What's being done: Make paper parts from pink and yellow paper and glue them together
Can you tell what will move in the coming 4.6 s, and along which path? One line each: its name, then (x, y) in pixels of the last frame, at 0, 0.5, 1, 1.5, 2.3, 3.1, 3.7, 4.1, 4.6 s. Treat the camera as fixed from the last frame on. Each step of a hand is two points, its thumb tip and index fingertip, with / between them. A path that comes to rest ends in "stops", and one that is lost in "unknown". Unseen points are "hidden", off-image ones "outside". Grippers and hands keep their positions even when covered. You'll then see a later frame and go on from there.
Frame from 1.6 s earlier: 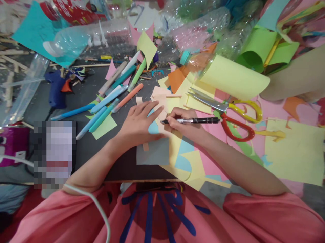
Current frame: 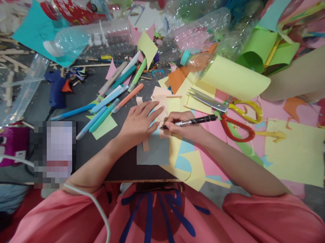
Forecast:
black pen: (189, 122) (192, 117) (188, 122) (188, 119) (187, 120) (195, 114) (196, 112) (198, 111) (200, 111)
right hand: (165, 126)/(171, 130) (162, 121)/(173, 129) (160, 128)/(172, 132) (159, 128)/(172, 133) (163, 129)/(174, 133) (169, 111)/(178, 120) (170, 111)/(179, 120) (172, 112)/(181, 121) (173, 110)/(181, 121)

